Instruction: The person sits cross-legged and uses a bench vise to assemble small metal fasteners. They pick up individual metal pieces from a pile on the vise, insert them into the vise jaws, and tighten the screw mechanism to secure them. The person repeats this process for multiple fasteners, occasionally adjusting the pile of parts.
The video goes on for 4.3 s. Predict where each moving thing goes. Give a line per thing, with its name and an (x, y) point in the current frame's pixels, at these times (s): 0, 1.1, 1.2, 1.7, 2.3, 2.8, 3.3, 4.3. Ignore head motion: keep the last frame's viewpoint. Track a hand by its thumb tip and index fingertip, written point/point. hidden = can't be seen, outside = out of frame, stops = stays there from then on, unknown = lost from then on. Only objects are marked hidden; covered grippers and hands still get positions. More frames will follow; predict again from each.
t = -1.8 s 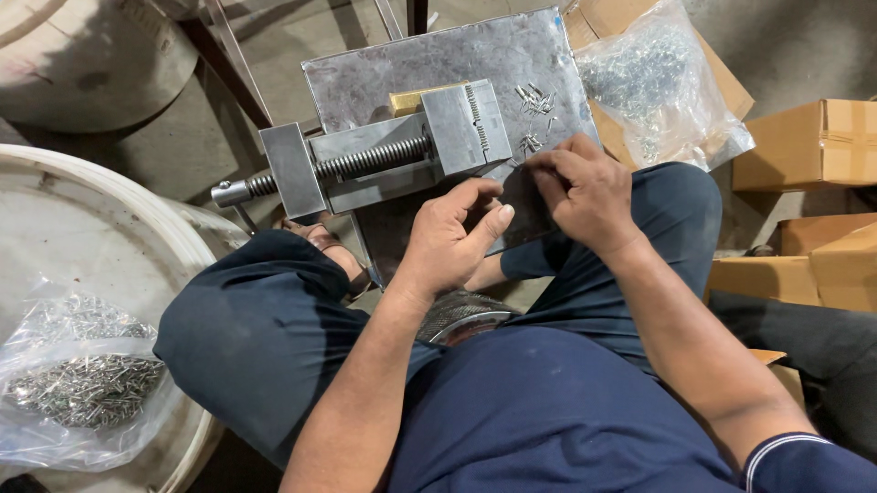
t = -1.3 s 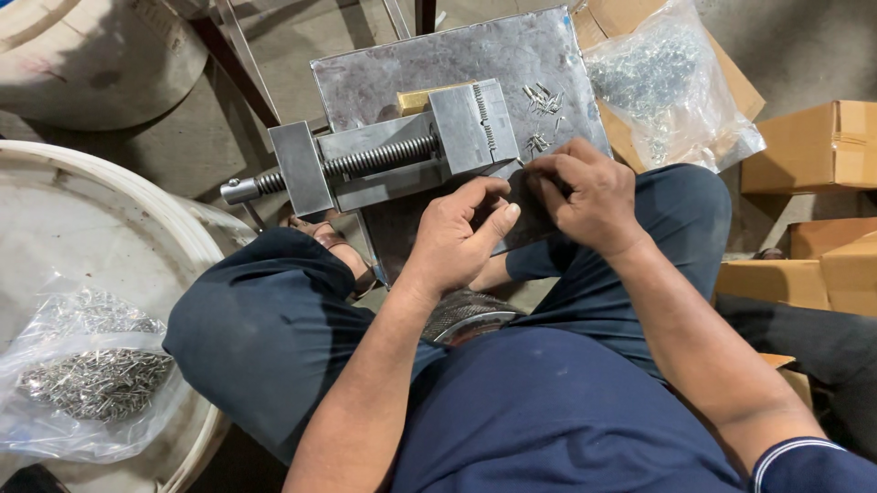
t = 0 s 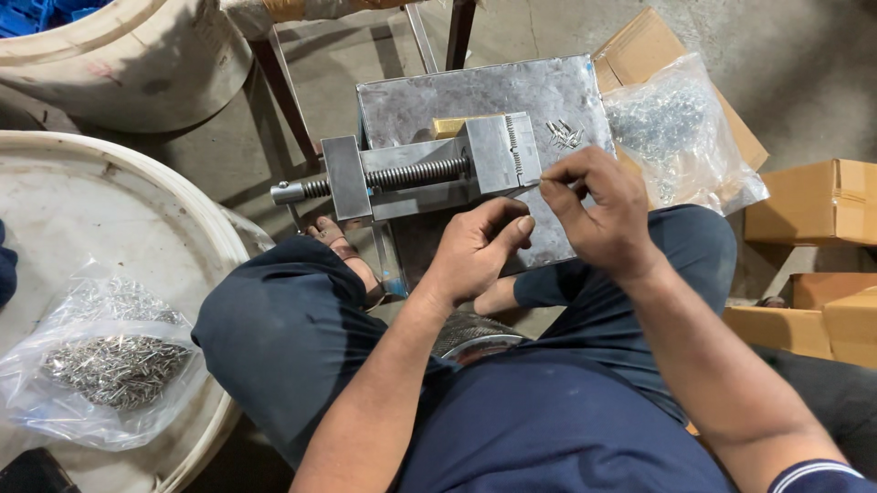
small metal pin: hidden hidden hidden hidden (553, 193) (551, 227) (523, 216) (520, 171)
right hand: (545, 185)/(551, 181) (565, 194)/(570, 182) (563, 193)/(568, 181) (568, 202)/(571, 190) (559, 200)/(565, 193) (566, 228)/(560, 231) (531, 227)/(526, 222) (533, 173)/(536, 165)

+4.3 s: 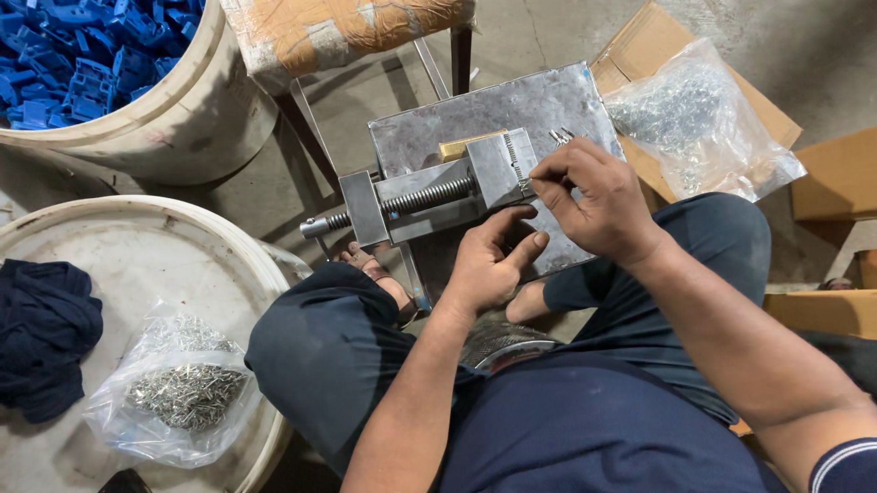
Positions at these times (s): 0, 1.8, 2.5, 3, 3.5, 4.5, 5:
small metal pin: hidden hidden hidden hidden (576, 184) (527, 223) (522, 235)
right hand: (538, 183)/(540, 175) (576, 187)/(576, 173) (629, 169)/(626, 161) (587, 159)/(595, 146) (578, 182)/(585, 178) (547, 208)/(551, 199) (534, 234)/(537, 223)

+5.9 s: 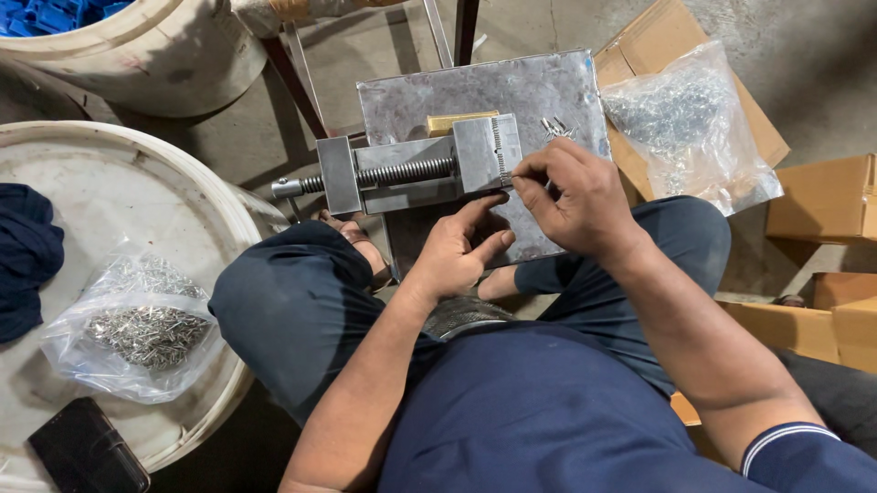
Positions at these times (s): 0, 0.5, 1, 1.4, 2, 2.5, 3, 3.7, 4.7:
small metal pin: hidden hidden (556, 175) (543, 175) (504, 221) (497, 228) (520, 200) (503, 180) hidden
left hand: (510, 239)/(508, 199) (507, 238)/(504, 194) (503, 242)/(503, 216) (494, 238)/(495, 215) (498, 232)/(501, 217) (496, 237)/(499, 231) (505, 236)/(502, 207) (508, 246)/(505, 196) (507, 253)/(507, 224)
right hand: (517, 181)/(521, 175) (538, 176)/(540, 168) (565, 187)/(572, 181) (541, 185)/(553, 183) (514, 218)/(513, 225) (508, 225)/(503, 223) (521, 205)/(528, 198) (509, 183)/(514, 174) (546, 190)/(553, 175)

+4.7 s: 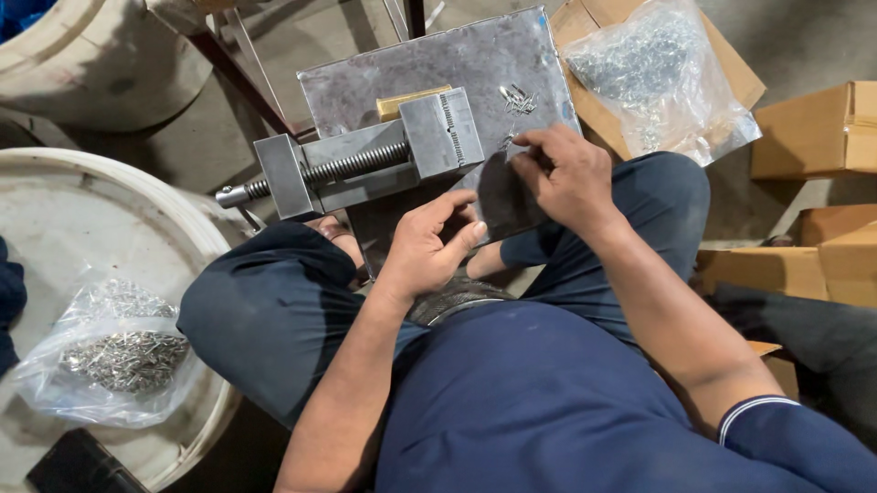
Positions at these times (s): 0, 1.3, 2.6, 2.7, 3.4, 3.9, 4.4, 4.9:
small metal pin: (510, 142) (489, 173) (479, 156) hidden hidden hidden hidden hidden
left hand: (481, 229)/(478, 198) (480, 216)/(476, 185) (486, 225)/(470, 164) (485, 225)/(472, 169) (472, 216)/(462, 170) (403, 228)/(399, 214) (198, 199)/(213, 187) (233, 196)/(180, 173)
right hand: (516, 158)/(521, 141) (494, 178)/(499, 172) (491, 158)/(489, 145) (505, 157)/(507, 144) (498, 171)/(502, 156) (496, 176)/(499, 161) stops

